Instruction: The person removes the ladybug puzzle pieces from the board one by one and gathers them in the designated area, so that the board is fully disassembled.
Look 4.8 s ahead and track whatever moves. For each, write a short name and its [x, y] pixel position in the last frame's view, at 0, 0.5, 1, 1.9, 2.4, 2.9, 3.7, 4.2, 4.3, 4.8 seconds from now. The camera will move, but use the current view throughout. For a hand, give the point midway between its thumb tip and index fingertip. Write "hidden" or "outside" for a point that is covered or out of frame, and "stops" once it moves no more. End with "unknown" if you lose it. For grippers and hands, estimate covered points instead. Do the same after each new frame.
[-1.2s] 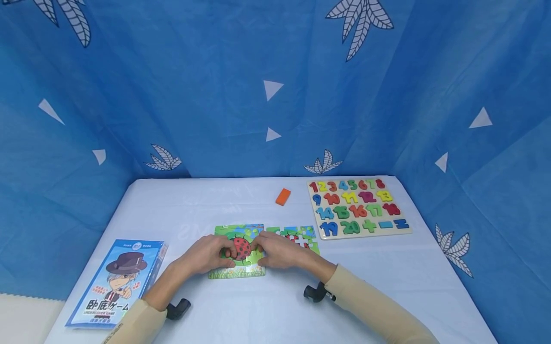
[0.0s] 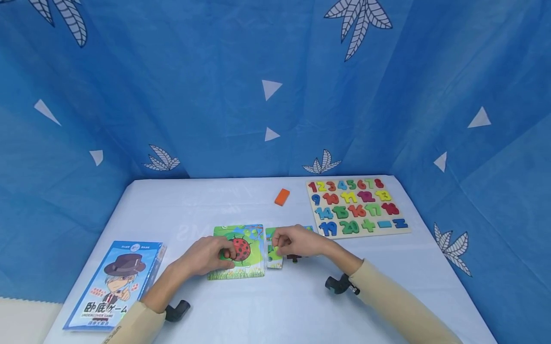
green corner puzzle piece with grass: [275, 261] [298, 262] [309, 265] [314, 269] [315, 269] [315, 269] [316, 263] stops
right hand: [275, 254] [298, 255] [308, 257] [311, 261] [312, 261] [311, 262] [309, 256] [272, 262] [264, 266] [244, 269]

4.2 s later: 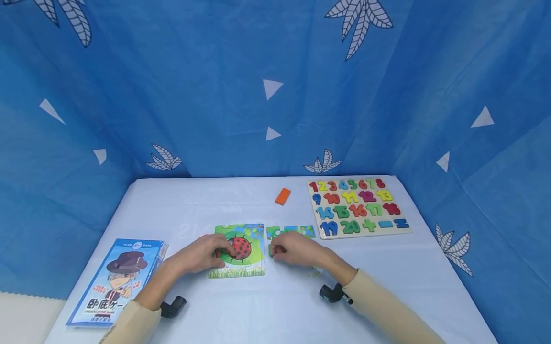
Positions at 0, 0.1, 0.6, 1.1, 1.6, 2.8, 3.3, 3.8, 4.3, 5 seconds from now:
edge puzzle piece with grass: [238, 269] [238, 269] [238, 269] [238, 269] [238, 269] [238, 268] [238, 267] [237, 267] [242, 263] [281, 258]
right hand: [272, 261] [265, 264] [245, 267] [243, 267] [241, 269] [242, 268] [239, 266] [237, 265] [243, 264] [278, 254]

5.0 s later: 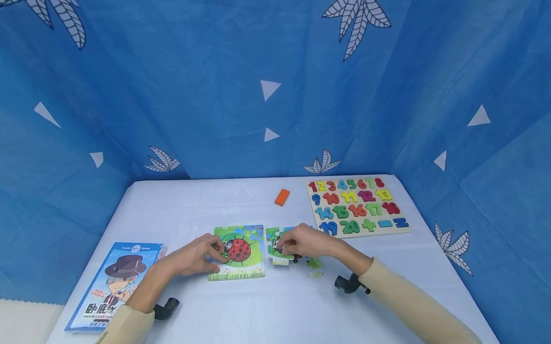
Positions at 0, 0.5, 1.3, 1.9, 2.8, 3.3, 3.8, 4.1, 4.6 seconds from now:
edge puzzle piece with grass: [281, 260] [292, 267] [294, 271] [294, 272] [295, 274] [295, 274] [295, 274] [299, 269] [299, 269]
left hand: [221, 271] [221, 271] [222, 271] [222, 271] [222, 271] [222, 271] [222, 273] [223, 272] [221, 255]
right hand: [278, 255] [292, 264] [294, 268] [292, 269] [292, 272] [293, 271] [291, 271] [277, 270] [234, 272]

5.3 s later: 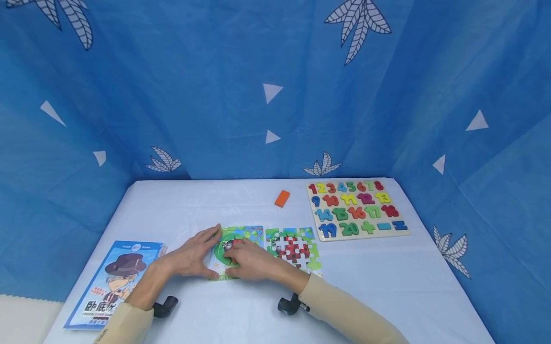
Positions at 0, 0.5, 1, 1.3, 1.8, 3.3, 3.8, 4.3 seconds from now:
corner puzzle piece with leaf and grass: [220, 271] [220, 271] [221, 269] [220, 267] [229, 260] [273, 268] stops
right hand: [222, 268] [220, 264] [220, 261] [218, 262] [227, 253] [271, 260] stops

